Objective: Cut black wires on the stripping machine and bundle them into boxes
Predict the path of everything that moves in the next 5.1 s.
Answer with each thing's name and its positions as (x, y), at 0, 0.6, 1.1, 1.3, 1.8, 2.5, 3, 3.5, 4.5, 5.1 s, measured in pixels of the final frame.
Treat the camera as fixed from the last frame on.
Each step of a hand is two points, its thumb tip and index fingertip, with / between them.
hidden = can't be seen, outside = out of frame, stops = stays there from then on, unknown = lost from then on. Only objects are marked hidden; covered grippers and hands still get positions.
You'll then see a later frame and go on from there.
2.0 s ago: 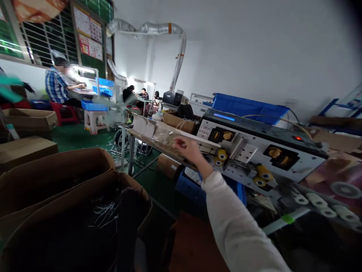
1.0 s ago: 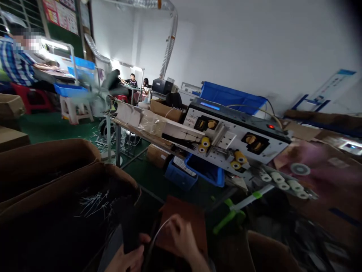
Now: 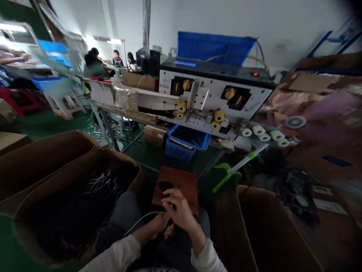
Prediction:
first bundle of black wires: (161, 210) (165, 209) (168, 207) (166, 208) (163, 212) (163, 212) (164, 209) (165, 208) (166, 205) (166, 209)
white twist tie: (144, 217) (155, 206) (172, 215) (162, 214) (165, 201) (171, 206) (171, 210) (172, 209) (171, 208) (171, 205)
left hand: (173, 206)/(173, 224) (161, 199)/(168, 218) (177, 222)/(171, 226) (175, 227)/(171, 225) (167, 206)/(168, 207) (169, 207)/(168, 211) (169, 204)/(168, 207) (157, 203)/(159, 206) (168, 206)/(169, 207) (167, 202)/(170, 202)

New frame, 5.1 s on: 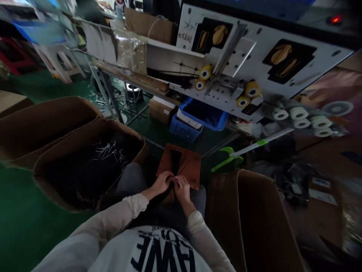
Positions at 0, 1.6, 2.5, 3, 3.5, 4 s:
first bundle of black wires: (170, 184) (120, 181) (98, 169) hidden hidden hidden
white twist tie: (173, 180) hidden (112, 154) hidden hidden hidden
left hand: (171, 178)/(174, 178) (112, 202)/(114, 191) (98, 182)/(93, 182) (156, 99)/(157, 87) (165, 86)/(165, 68) (171, 86)/(172, 73)

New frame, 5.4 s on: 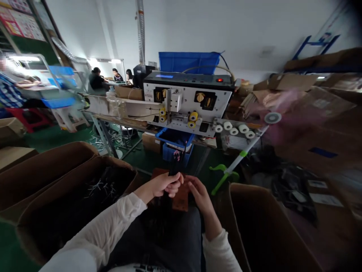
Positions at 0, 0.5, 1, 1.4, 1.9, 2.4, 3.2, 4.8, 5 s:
second bundle of black wires: (173, 174) (197, 199) (197, 200) (190, 169) (164, 129) (164, 115) (174, 119) (152, 210) (156, 191)
left hand: (180, 175)/(181, 182) (203, 196)/(207, 204) (207, 195)/(205, 204) (201, 157)/(203, 167) (157, 116)/(160, 125) (158, 110)/(168, 112) (165, 122)/(168, 126) (153, 212)/(157, 200) (162, 197)/(162, 201)
right hand: (189, 182)/(185, 177) (208, 181)/(206, 183) (208, 189)/(204, 188) (174, 195)/(176, 188) (159, 181)/(164, 181) (164, 173)/(165, 176) (169, 176)/(172, 181) (162, 210)/(163, 212) (165, 178)/(163, 172)

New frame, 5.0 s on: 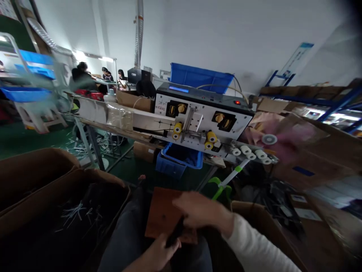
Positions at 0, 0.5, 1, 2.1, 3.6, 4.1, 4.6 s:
second bundle of black wires: (174, 234) (152, 207) (154, 210) (189, 233) (155, 218) (150, 211) (144, 201)
left hand: (179, 241)/(179, 245) (159, 205)/(165, 210) (162, 208)/(170, 207) (190, 222)/(200, 255) (164, 215)/(168, 221) (158, 211)/(162, 216) (152, 205)/(158, 204)
right hand: (187, 216)/(181, 206) (217, 102)/(214, 96) (206, 132)/(205, 123) unknown

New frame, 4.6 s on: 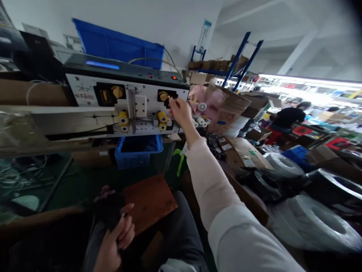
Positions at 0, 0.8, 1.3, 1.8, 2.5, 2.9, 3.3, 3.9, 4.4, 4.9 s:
second bundle of black wires: (114, 218) hidden hidden (186, 164) (205, 144) (214, 132) (213, 134) (207, 135) (204, 130) (199, 134)
long black feed cable: hidden (215, 140) (214, 124) (212, 122) (220, 117) (220, 117) (217, 118) (212, 123) (209, 120) (208, 118)

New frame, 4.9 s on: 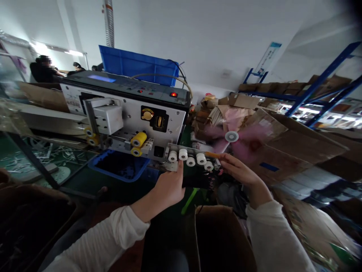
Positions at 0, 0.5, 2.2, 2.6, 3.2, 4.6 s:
second bundle of black wires: (191, 178) (187, 178) hidden outside (85, 186) (123, 166)
right hand: (220, 162)/(216, 159) (221, 165)/(220, 168) (161, 147)/(164, 148) (158, 148)/(161, 149) stops

